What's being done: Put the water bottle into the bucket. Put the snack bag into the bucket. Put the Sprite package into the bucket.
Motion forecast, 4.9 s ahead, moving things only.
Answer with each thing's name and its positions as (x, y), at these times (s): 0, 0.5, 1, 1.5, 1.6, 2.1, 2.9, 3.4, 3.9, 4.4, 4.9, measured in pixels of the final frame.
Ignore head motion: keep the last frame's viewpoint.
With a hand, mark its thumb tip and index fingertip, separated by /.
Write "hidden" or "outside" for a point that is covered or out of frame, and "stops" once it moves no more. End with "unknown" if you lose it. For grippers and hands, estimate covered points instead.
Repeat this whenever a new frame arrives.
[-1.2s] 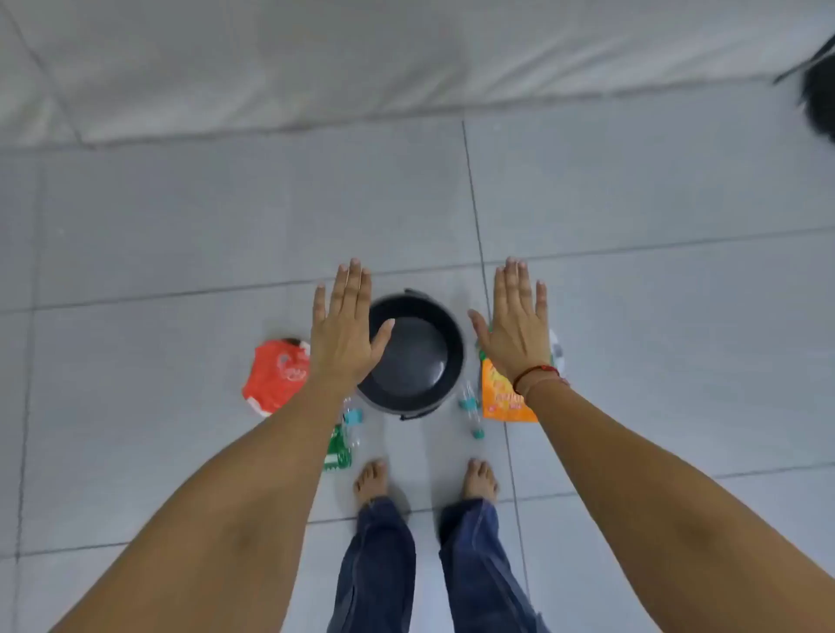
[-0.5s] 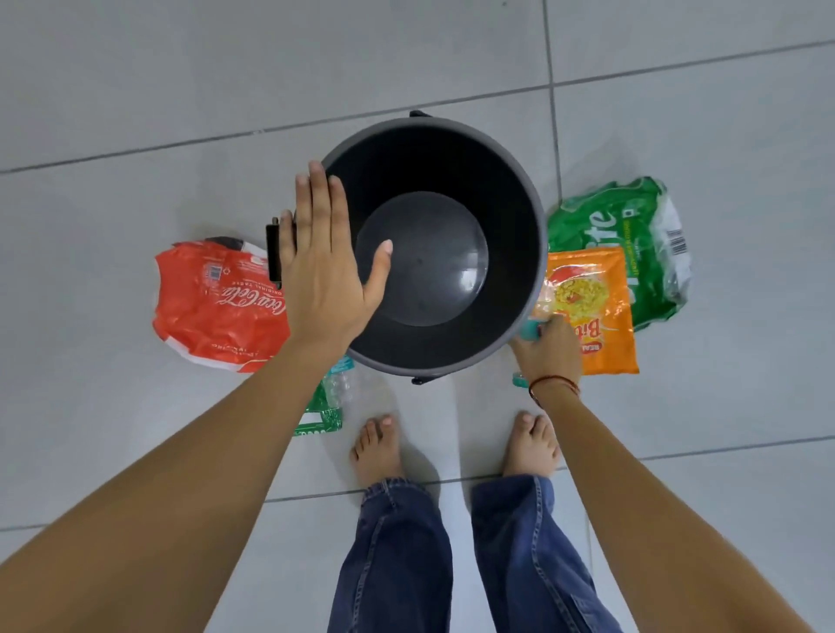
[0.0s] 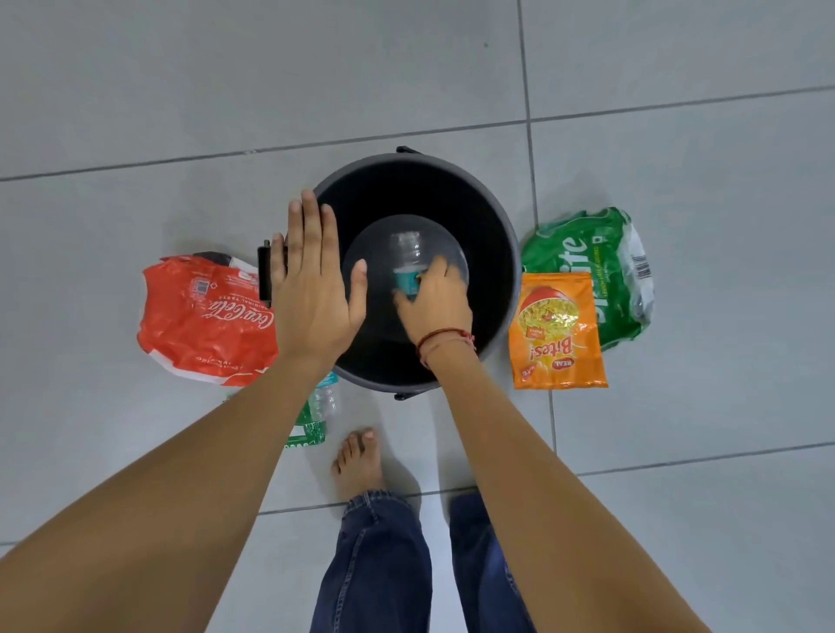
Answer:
clear water bottle with teal label: (408, 277) (384, 284) (384, 284) hidden hidden hidden hidden hidden hidden hidden hidden
orange snack bag: (557, 330) (555, 332) (631, 221) (404, 270) (404, 270) (404, 270) hidden hidden hidden hidden hidden
green Sprite package: (594, 269) (594, 269) (594, 269) (594, 269) (594, 269) (579, 280) (418, 259) (371, 307) stops
clear water bottle with teal label: (326, 390) (326, 390) (326, 390) (326, 390) (326, 390) (326, 390) (326, 390) (326, 390) (330, 370) (345, 297) (408, 286)
small green packet: (304, 426) (304, 426) (304, 426) (304, 426) (304, 426) (304, 426) (304, 426) (304, 426) (304, 426) (304, 426) (274, 419)
left hand: (357, 257)/(320, 205) (357, 259)/(321, 208) (349, 253)/(321, 203) (346, 262)/(299, 212) (349, 261)/(300, 211) (352, 262)/(302, 210) (331, 263)/(299, 212) (257, 336)/(230, 321) (346, 374)/(307, 369) (338, 323)/(269, 317) (337, 432)/(349, 429)
right hand: (395, 277)/(430, 251) (549, 341)/(614, 333) (616, 256)/(607, 291) (493, 216)/(512, 196) (556, 225)/(574, 208) (513, 305)/(528, 299) (350, 321)/(361, 280) (412, 255)/(444, 195) (446, 237)/(493, 171) (448, 234)/(492, 174) (451, 230)/(498, 171)

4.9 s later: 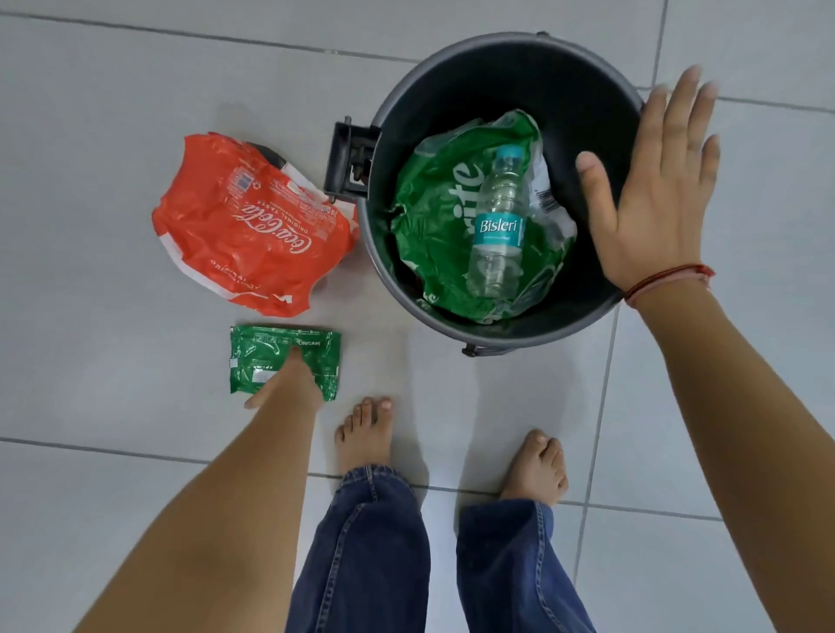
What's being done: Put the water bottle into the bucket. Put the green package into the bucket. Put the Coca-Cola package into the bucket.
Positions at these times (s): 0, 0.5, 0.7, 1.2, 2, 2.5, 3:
small green packet: (284, 360) (226, 273) (514, 199) (516, 210) stops
red Coca-Cola package: (253, 223) (253, 223) (253, 223) (253, 223) (309, 190) (446, 183) (475, 180)
left hand: (351, 393)/(361, 395) (375, 413)/(363, 399) (433, 307)/(424, 245) (377, 201)/(372, 133) (354, 394)/(342, 367) (529, 229)/(513, 175) (552, 231)/(518, 196)
right hand: (592, 147)/(674, 82) (593, 145)/(671, 82) (596, 154)/(669, 88) (608, 147)/(665, 88) (616, 145)/(663, 89) stops

